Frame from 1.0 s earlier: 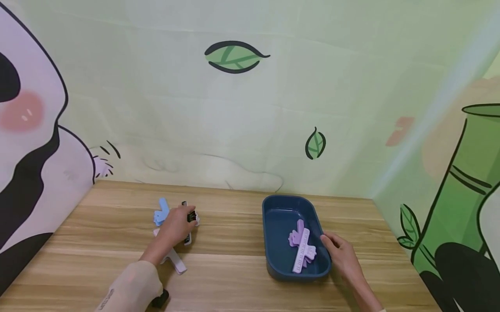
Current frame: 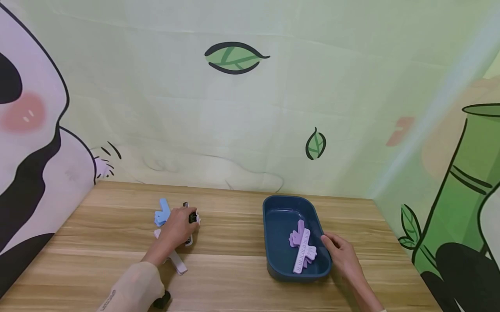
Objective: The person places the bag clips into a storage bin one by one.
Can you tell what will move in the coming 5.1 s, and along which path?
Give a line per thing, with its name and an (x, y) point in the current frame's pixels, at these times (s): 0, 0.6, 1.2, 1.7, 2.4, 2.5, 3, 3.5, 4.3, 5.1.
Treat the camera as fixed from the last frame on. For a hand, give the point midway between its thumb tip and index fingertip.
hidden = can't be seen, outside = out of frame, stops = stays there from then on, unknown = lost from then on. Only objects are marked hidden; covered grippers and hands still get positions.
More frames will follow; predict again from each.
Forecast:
black and white bag clip: (191, 222) (194, 219) (193, 213) (190, 211) (206, 211) (210, 211) (232, 213) (249, 217) (270, 223) (277, 228)
left hand: (199, 211) (197, 204) (195, 197) (192, 195) (208, 195) (212, 196) (233, 198) (248, 202) (267, 207) (276, 212)

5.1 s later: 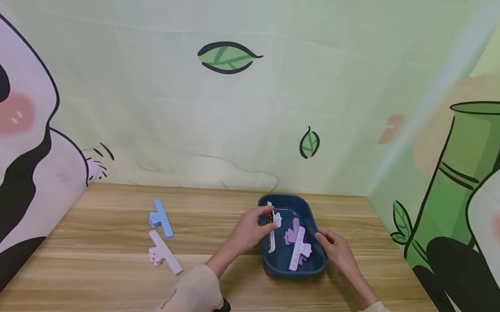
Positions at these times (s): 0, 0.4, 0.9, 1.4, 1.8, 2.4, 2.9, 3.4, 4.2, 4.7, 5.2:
black and white bag clip: (273, 227) (270, 237) (277, 239) stops
left hand: (271, 211) (270, 212) (268, 212) (260, 211) (242, 209) (205, 205) (171, 207) (153, 208) (160, 229) (161, 239) (163, 245)

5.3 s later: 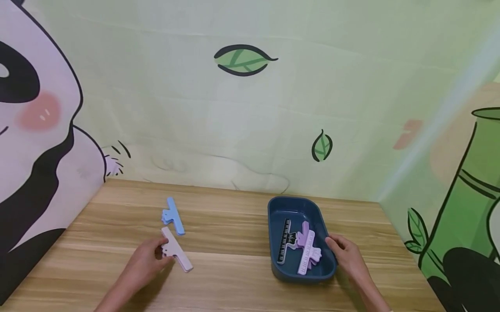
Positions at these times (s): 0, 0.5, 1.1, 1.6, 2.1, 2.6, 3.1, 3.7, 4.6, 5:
white bag clip with patterned face: (175, 249) (175, 250) (177, 250) (176, 244) (175, 230) (173, 213) (172, 202) (176, 201) (210, 202) (231, 205)
left hand: (175, 242) (175, 244) (176, 241) (177, 230) (175, 217) (174, 199) (173, 189) (176, 187) (209, 188) (229, 190)

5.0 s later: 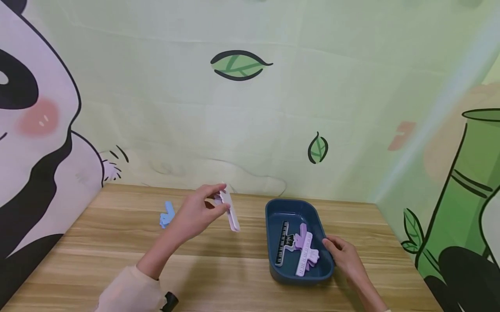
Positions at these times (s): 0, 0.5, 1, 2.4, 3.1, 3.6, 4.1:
white bag clip with patterned face: (228, 207) (253, 215) (266, 219) (274, 236) (281, 247) stops
left hand: (227, 192) (250, 199) (263, 204) (274, 219) (268, 215) (248, 211) (225, 204)

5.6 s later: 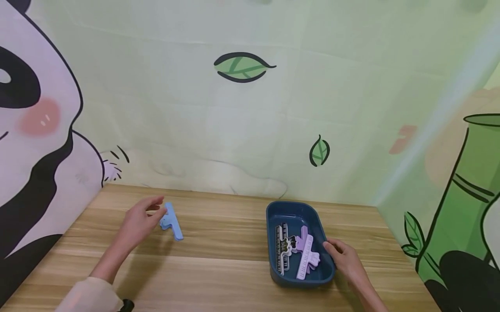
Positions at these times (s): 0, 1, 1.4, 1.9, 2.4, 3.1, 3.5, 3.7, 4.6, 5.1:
light blue bag clip: (172, 222) (172, 222) (172, 222) (173, 220) (173, 219) (171, 222) (171, 223) (171, 222) (176, 209) (176, 198)
left hand: (169, 199) (168, 208) (168, 210) (170, 212) (169, 213) (171, 213) (172, 211) (173, 209) (179, 198) (180, 187)

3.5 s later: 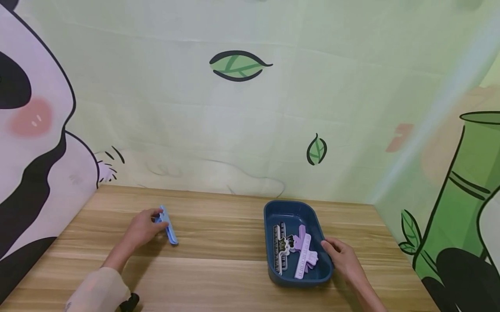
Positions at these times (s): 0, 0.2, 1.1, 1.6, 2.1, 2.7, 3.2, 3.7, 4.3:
light blue bag clip: (167, 224) (168, 223) (172, 210) (172, 199) (168, 189) (168, 188) (181, 191) (200, 198) (216, 204)
left hand: (169, 211) (170, 210) (176, 199) (177, 188) (173, 179) (173, 178) (185, 181) (203, 186) (218, 192)

